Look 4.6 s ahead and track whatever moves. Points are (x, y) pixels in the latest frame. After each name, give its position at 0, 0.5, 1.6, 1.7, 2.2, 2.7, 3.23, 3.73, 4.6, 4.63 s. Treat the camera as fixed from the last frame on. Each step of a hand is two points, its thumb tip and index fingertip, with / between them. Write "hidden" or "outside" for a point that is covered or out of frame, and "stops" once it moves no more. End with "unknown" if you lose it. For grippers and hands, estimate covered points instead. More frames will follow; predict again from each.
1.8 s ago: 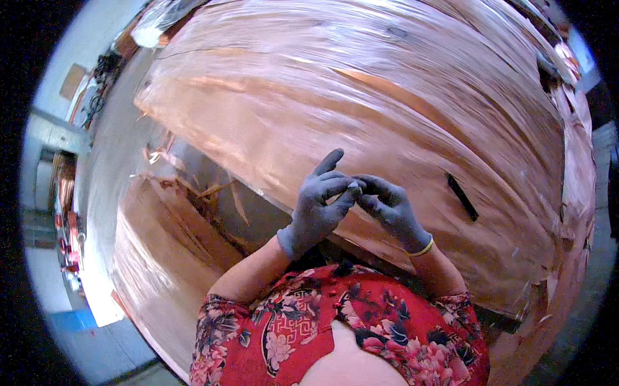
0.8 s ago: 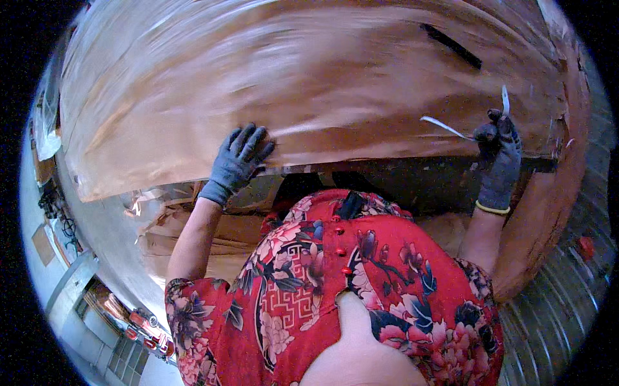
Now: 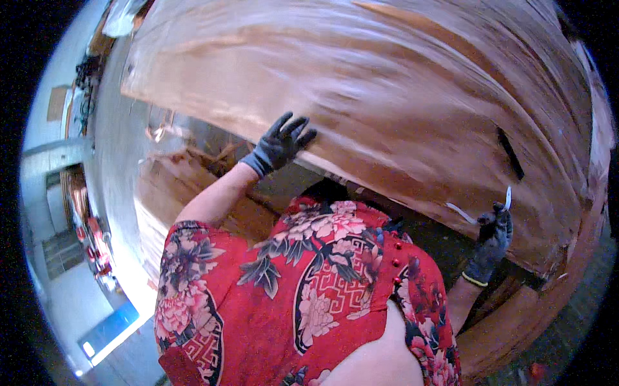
white tape strip: (488, 216) (441, 172) (335, 140) (334, 142) (398, 165) (490, 67) (514, 183) (489, 199) (464, 59) (465, 58)
left hand: (297, 142)/(315, 132) (309, 179)/(315, 159) (337, 161)/(311, 139) (337, 164)/(317, 139) (341, 171)/(338, 145) (342, 183)/(341, 154) (392, 31)/outside (366, 42)/(365, 9) (366, 36)/(370, 36) (368, 36)/(372, 36)
right hand: (503, 215)/(498, 205) (445, 188)/(438, 187) (344, 145)/(355, 156) (340, 147)/(353, 158) (350, 146)/(355, 147) (496, 59)/(487, 60) (529, 191)/(526, 185) (504, 200)/(499, 195) (469, 61)/(467, 78) (470, 60)/(467, 77)

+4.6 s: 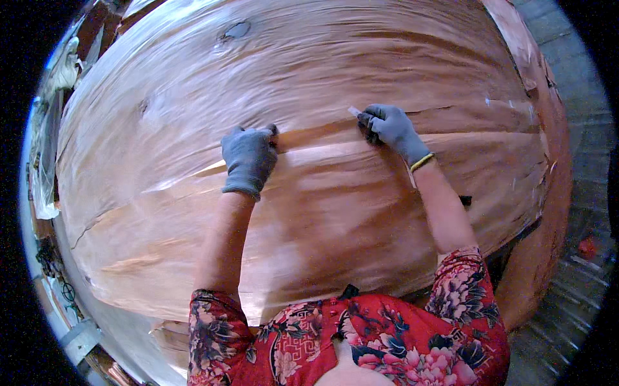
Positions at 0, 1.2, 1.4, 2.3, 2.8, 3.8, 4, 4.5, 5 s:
white tape strip: (356, 113) (362, 143) (385, 158) (286, 111) (234, 133) (254, 133) (331, 134) (458, 172) (457, 134)
black utility knife: (464, 201) (464, 201) (464, 201) (464, 201) (464, 201) (464, 201) (464, 201) (466, 165) (458, 139)
left hand: (266, 142)/(270, 139) (358, 123)/(362, 104) (361, 134)/(375, 106) (231, 158)/(193, 131) (226, 162)/(190, 140) (251, 141)/(242, 124) (251, 131)/(246, 118) (228, 164)/(201, 144) (201, 231)/(171, 222)
right hand: (360, 115)/(365, 128) (367, 145)/(368, 143) (384, 161)/(383, 166) (289, 124)/(296, 117) (242, 132)/(245, 130) (261, 132)/(270, 128) (335, 143)/(346, 145) (465, 177)/(465, 172) (453, 130)/(459, 130)

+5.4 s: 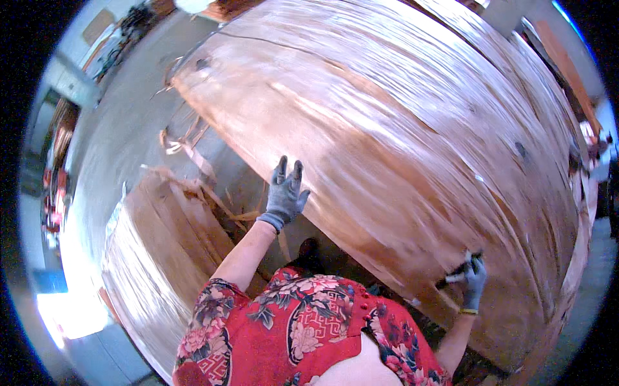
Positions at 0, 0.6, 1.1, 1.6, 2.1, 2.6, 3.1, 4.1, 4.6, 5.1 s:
white tape strip: (458, 274) (398, 179) (414, 172) (407, 135) (411, 112) (416, 132) (389, 149) (312, 101) (295, 99) (297, 99)
black utility knife: (458, 270) (395, 176) (397, 166) hidden hidden hidden (415, 178) stops
left hand: (306, 194)/(295, 162) (288, 162)/(286, 128) (283, 95)/(281, 69) (369, 111)/(385, 90) (376, 111)/(393, 93) (405, 128)/(417, 124) (402, 128)/(417, 119) (207, 64)/(199, 49) (215, 40)/(205, 31) (217, 40)/(206, 31)
right hand: (469, 259)/(467, 265) (401, 169)/(402, 176) (414, 173)/(415, 176) (408, 139)/(403, 144) (412, 110)/(410, 128) (417, 128)/(420, 141) (390, 144)/(383, 156) (310, 100)/(305, 108) (294, 98)/(290, 105) (297, 97)/(291, 106)

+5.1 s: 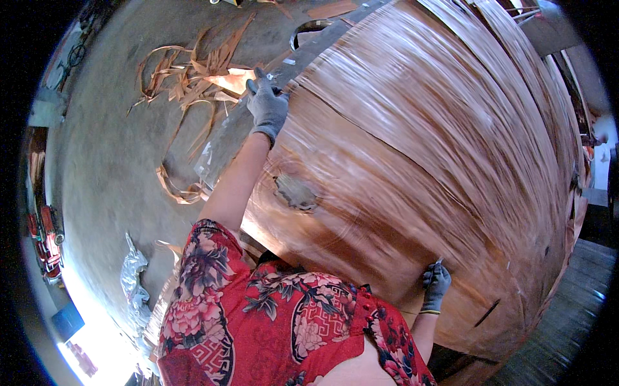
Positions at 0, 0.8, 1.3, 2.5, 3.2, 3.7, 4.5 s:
white tape strip: (439, 262) (433, 221) (309, 90) (323, 137) (464, 211) (459, 207) (451, 203)
left hand: (284, 93)/(255, 68) (288, 93)/(279, 63) (297, 92)/(280, 69) (288, 106)/(296, 86) (398, 189)/(418, 168) (430, 216)/(451, 205) (429, 211)/(453, 196)
right hand: (441, 261)/(432, 266) (434, 218)/(428, 230) (320, 92)/(318, 89) (335, 144)/(337, 145) (458, 209)/(458, 217) (460, 208)/(454, 214) (455, 207)/(458, 220)

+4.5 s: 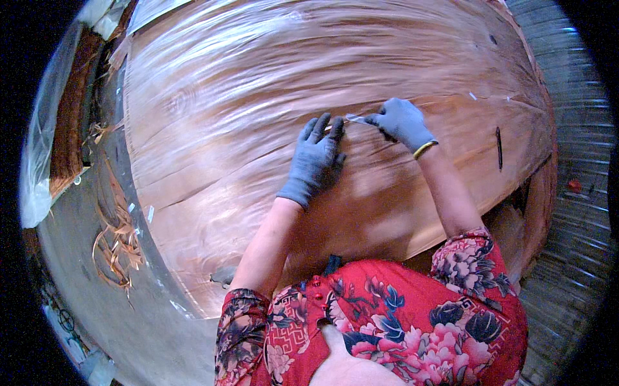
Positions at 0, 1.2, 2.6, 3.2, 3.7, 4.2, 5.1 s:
black utility knife: (499, 148) (492, 128) (398, 148) (266, 253) (140, 306) (127, 300) (125, 211)
left hand: (341, 154)/(343, 120) (232, 281)/(210, 308) (270, 278)/(259, 277) (299, 341)/(300, 338) (309, 349)/(310, 349) (210, 351)/(206, 350) (167, 285)/(158, 276)
right hand: (361, 120)/(380, 121) (487, 137)/(489, 135) (391, 139)/(386, 128) (266, 233)/(263, 220) (150, 278)/(139, 271) (145, 279)/(139, 269) (144, 206)/(141, 197)

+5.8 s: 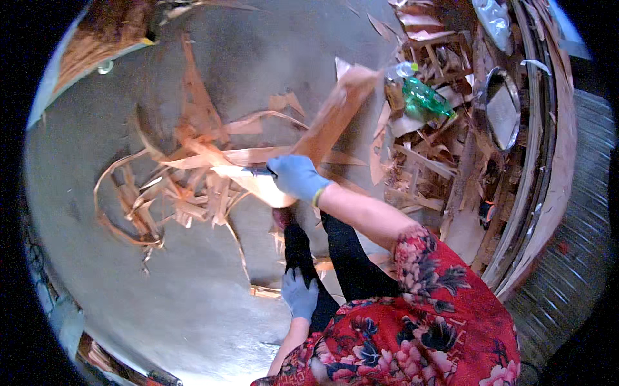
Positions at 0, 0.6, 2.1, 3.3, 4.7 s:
black utility knife: (259, 171) (468, 260) (484, 318) (582, 306) (538, 270)
wide orange veneer offcut: (311, 145) (398, 350) (530, 312) (566, 324) (547, 279)
left hand: (315, 281)/(297, 267) (267, 314)/(287, 265) (493, 282)/(497, 277) (442, 297)/(420, 287) (505, 260)/(516, 249)
right hand: (279, 171)/(278, 170) (445, 276)/(444, 265) (489, 313)/(488, 307) (580, 303)/(586, 300) (542, 261)/(540, 262)

